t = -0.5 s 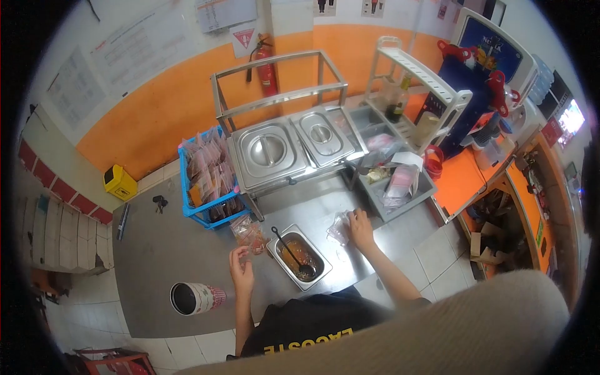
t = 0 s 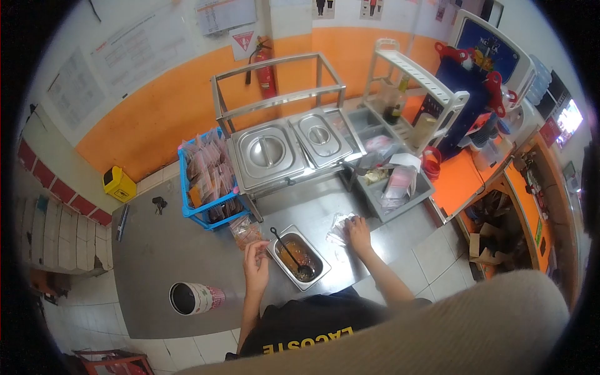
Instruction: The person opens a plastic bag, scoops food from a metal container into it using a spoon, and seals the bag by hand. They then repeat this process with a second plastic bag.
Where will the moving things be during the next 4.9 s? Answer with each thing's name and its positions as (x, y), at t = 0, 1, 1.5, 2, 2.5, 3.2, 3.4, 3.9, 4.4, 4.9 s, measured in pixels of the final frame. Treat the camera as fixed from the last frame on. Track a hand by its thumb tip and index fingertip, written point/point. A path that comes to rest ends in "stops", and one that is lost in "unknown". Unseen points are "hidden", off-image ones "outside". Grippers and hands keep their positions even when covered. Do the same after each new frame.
small clear zip bag: (341, 227) (337, 237) (324, 237) (306, 253) (303, 257) (297, 250) (300, 251) (296, 252) (293, 261) (252, 260)
black long-handled spoon: (292, 253) (292, 253) (292, 253) (292, 253) (292, 253) (292, 253) (292, 253) (292, 253) (292, 253) (263, 247)
left hand: (263, 258)/(266, 245) (333, 235)/(330, 230) (321, 242)/(317, 238) (310, 253)/(304, 248) (302, 261)/(299, 258) (294, 257)/(288, 261) (304, 263)/(296, 265) (280, 247)/(271, 236) (303, 276)/(297, 246) (259, 267)/(248, 251)
right hand: (348, 228)/(349, 222) (341, 228)/(341, 227) (338, 234)/(342, 224) (308, 254)/(310, 246) (308, 257)/(303, 253) (310, 257)/(317, 256) (317, 242)/(321, 235) (311, 252)/(311, 240) (301, 268)/(300, 254) (286, 250)/(292, 245)

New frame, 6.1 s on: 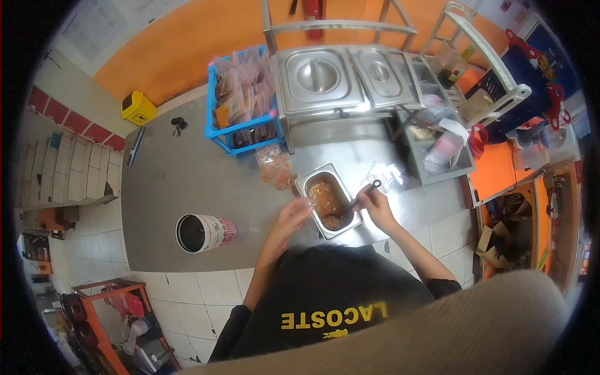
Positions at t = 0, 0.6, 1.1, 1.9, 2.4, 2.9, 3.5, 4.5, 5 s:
small clear zip bag: (302, 208) (298, 210) (311, 206) (322, 201) (324, 203) (326, 200) (325, 201) (327, 205) (329, 204)
black long-handled spoon: (351, 205) (360, 200) (372, 190) (375, 192) (361, 196) (368, 203) (379, 186) (329, 205) (329, 205)
left hand: (309, 207)/(310, 201) (310, 212)/(302, 196) (321, 217)/(311, 190) (332, 212)/(325, 182) (334, 212)/(332, 182) (333, 210)/(327, 177) (331, 212)/(325, 179) (315, 202)/(318, 180) (317, 201)/(313, 191)
right hand: (360, 194)/(358, 197) (378, 186)/(375, 188) (397, 180)/(392, 181) (393, 183)/(387, 184) (367, 189)/(361, 191) (373, 201)/(370, 202) (412, 174)/(401, 177) (347, 202)/(346, 193) (348, 201)/(345, 192)

